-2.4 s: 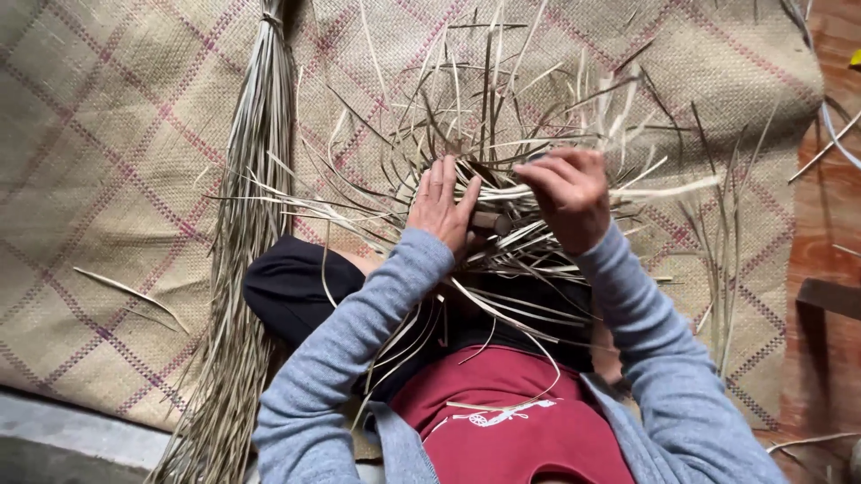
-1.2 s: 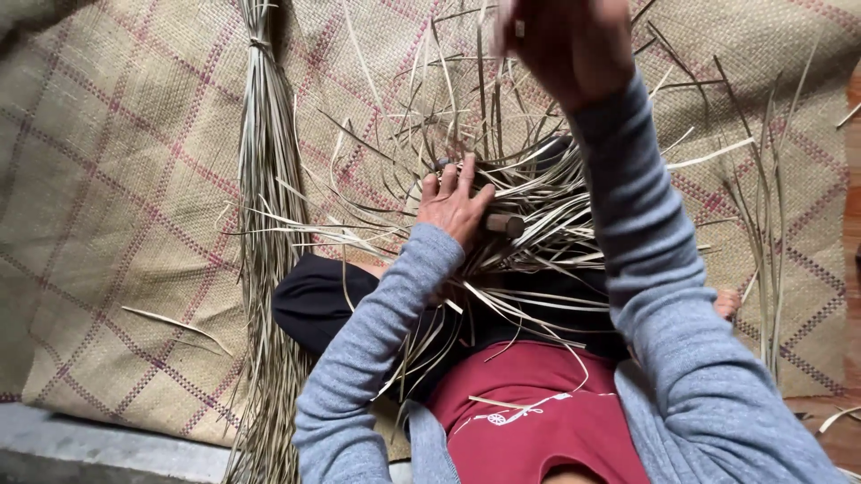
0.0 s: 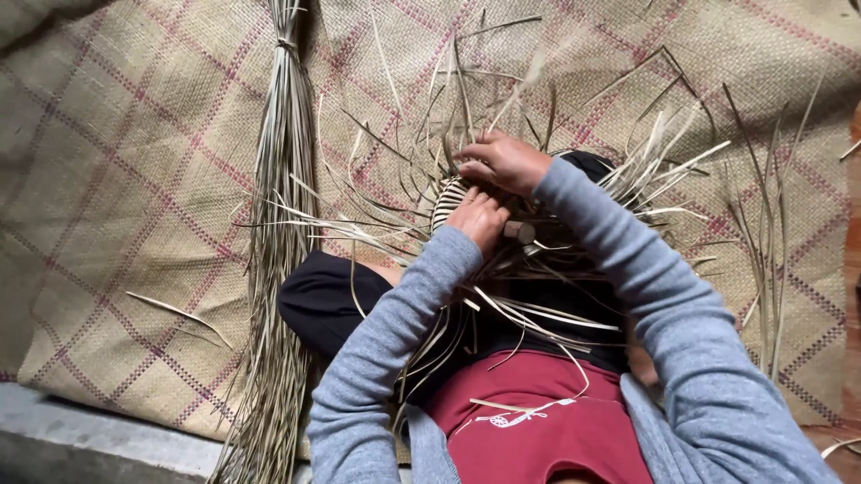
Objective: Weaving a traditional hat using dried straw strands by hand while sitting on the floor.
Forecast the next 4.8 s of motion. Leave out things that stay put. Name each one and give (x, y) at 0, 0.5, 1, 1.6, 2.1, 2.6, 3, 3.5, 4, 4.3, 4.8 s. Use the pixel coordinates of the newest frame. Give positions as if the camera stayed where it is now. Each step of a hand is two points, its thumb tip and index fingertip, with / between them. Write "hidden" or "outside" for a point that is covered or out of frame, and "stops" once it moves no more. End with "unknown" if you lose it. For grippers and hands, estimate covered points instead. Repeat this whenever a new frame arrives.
partly woven straw hat on wooden form: (484, 215) (483, 215) (487, 211) (494, 210) (485, 217) (482, 218) (444, 232) (456, 221) (455, 222) (454, 219) (459, 216)
left hand: (498, 219)/(501, 215) (501, 223)/(515, 202) (504, 214)/(517, 205) (516, 203)/(521, 195) (509, 217)/(514, 207) (465, 224)/(496, 175) (355, 269)/(359, 267) (431, 232)/(426, 243) (421, 218)/(423, 224) (417, 232)/(421, 240) (428, 209)/(423, 220)
right hand: (461, 170)/(463, 166) (650, 30)/(686, 5) (458, 177)/(455, 183) (491, 143)/(491, 145) (482, 164)/(457, 160) (610, 65)/(627, 5) (425, 243)/(415, 231) (437, 277)/(431, 259) (424, 248)/(408, 246) (462, 281)/(448, 275) (431, 280)/(439, 274)

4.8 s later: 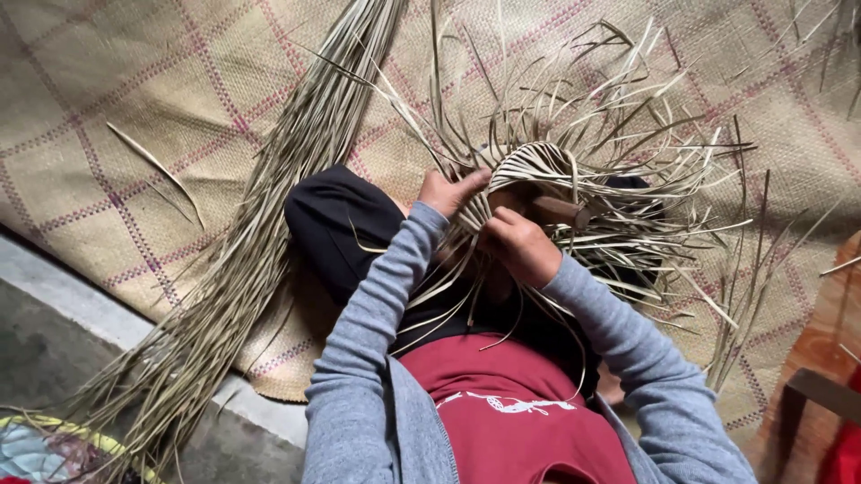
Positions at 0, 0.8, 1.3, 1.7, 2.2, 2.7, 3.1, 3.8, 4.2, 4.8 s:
left hand: (502, 171)/(475, 180) (456, 157)/(449, 156) (476, 169)/(472, 170) (445, 140)/(439, 143) (307, 64)/(298, 76) (483, 159)/(476, 165) (480, 154)/(473, 161) (319, 79)/(320, 76) (432, 213)/(434, 208) (460, 213)/(465, 204)
right hand: (478, 241)/(490, 238) (491, 182)/(490, 168) (487, 177)/(490, 172) (490, 178)/(494, 171) (495, 180)/(498, 175) (496, 174)/(494, 170) (493, 172)/(491, 170) (494, 177)/(488, 169) (509, 189)/(502, 184) (538, 206)/(534, 201)

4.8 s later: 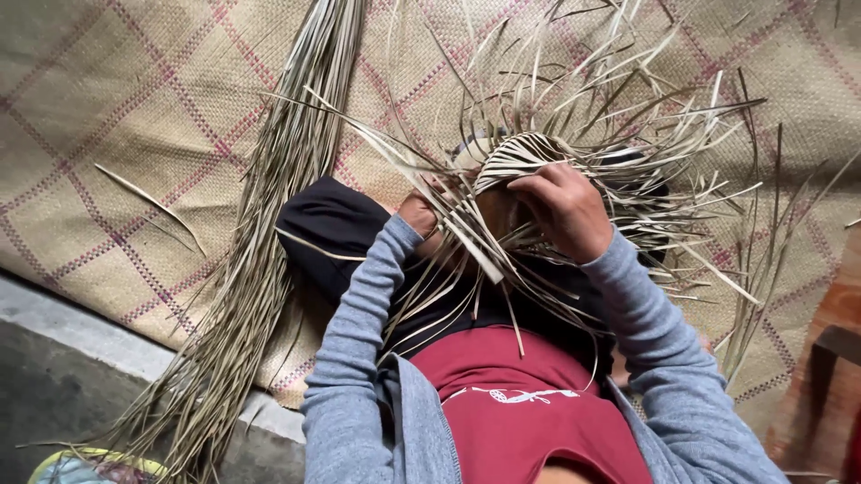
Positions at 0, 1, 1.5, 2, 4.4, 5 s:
partly woven straw hat on wooden form: (522, 186) (543, 187) (537, 185) (534, 193) (469, 188) (603, 190)
left hand: (448, 202)/(453, 192) (492, 209)/(481, 207) (488, 199)/(481, 194) (486, 209)/(480, 195) unknown
right hand: (518, 189)/(513, 185) (488, 189)/(481, 185) (479, 184)/(476, 181) (490, 175)/(485, 154) (734, 255)/(737, 253) (809, 271)/(815, 264)

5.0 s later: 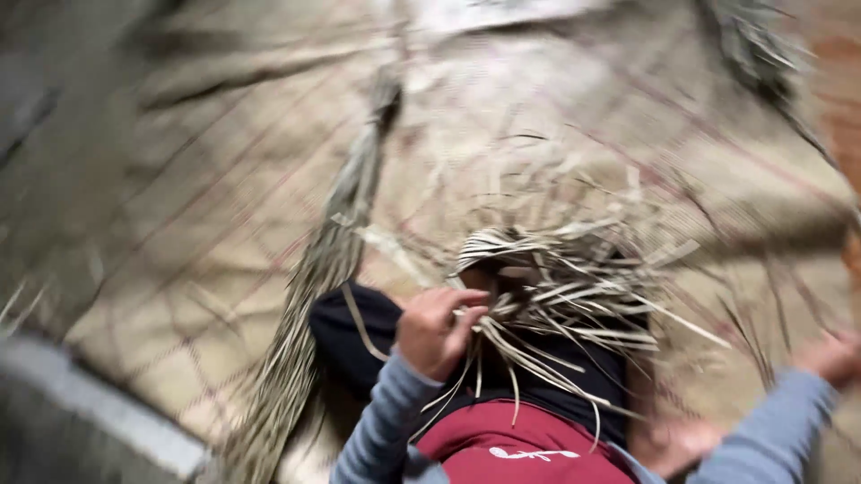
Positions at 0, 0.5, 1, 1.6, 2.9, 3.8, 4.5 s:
partly woven straw hat on wooden form: (504, 272) (466, 281) stops
single long straw strand: hidden hidden (444, 297) (440, 281) (435, 255) (392, 203) (452, 247)
left hand: (483, 312)/(481, 298) (575, 330)/(590, 325) (384, 278)/(385, 269) (333, 279)/(351, 288) (377, 297)/(377, 300) (335, 288)/(332, 283) (378, 297)/(378, 290)
right hand: (831, 329)/(832, 320) (640, 315)/(629, 298) (510, 329)/(505, 316) (536, 291)/(539, 280) (523, 199)/(531, 197) (713, 82)/(697, 73) (533, 217)/(521, 206)

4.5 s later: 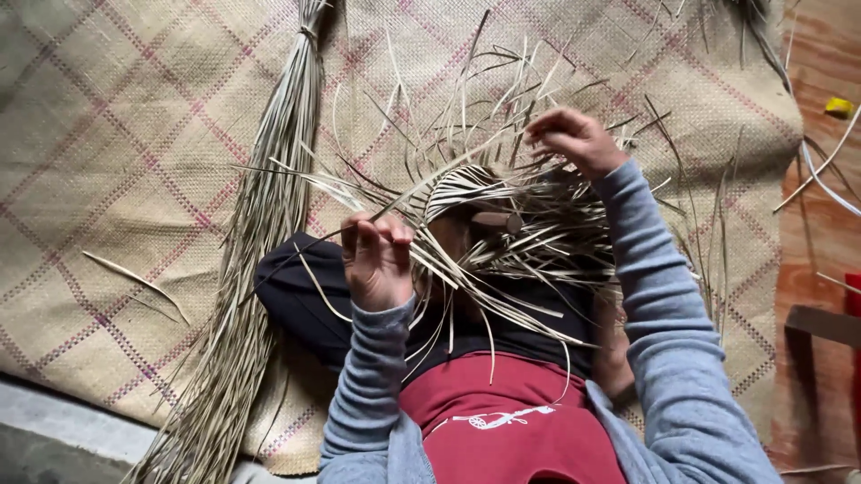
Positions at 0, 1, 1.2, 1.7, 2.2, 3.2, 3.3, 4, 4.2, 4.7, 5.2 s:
partly woven straw hat on wooden form: (471, 215) (476, 209) (482, 214) (482, 214) (488, 216) (495, 216) (500, 214) (500, 207) (493, 215) stops
single long straw strand: (451, 167) (501, 230) (503, 220) (459, 275) (422, 253) (442, 251) (438, 254) (439, 246) (439, 243) (449, 236) (455, 231)
left hand: (364, 224)/(364, 216) (369, 309)/(376, 303) (359, 302)/(367, 295) (456, 275)/(451, 274) (362, 313)/(360, 312) (415, 295)/(415, 286) (387, 324)/(389, 312) (340, 310)/(333, 298) (425, 263)/(414, 252) (439, 252)/(436, 247) (434, 252)/(433, 256)
right hand: (541, 137)/(529, 122) (484, 164)/(491, 167) (534, 132)/(515, 108) (454, 278)/(445, 268) (456, 219)/(462, 212) (465, 222)/(466, 213) (469, 221)/(471, 213) (470, 213)/(473, 204) (461, 222)/(460, 212) (465, 226)/(465, 215) (571, 66)/(585, 66)

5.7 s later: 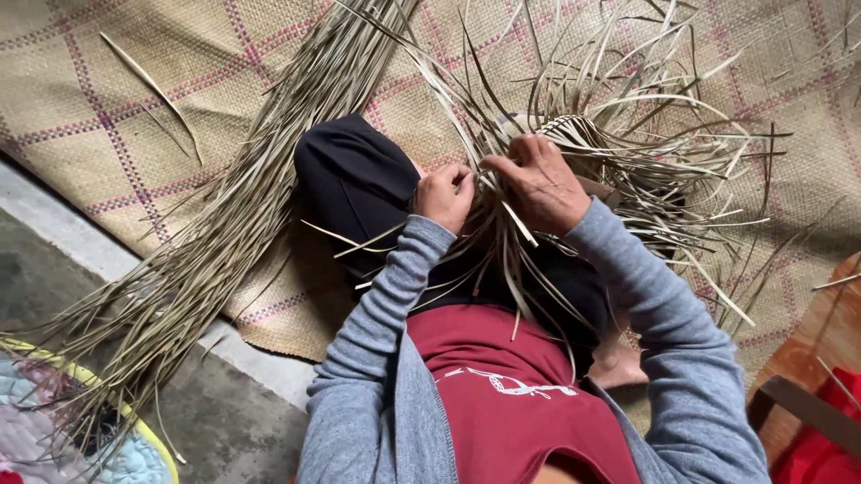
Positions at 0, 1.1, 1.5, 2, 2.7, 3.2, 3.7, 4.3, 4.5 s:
right hand: (498, 179)/(484, 161) (482, 165)/(481, 156) (480, 167)/(485, 156) (481, 177)/(490, 163) (492, 163)/(495, 152) (480, 167)/(494, 164) (496, 195)/(487, 189) (491, 139)/(487, 135) (494, 158)/(492, 153)

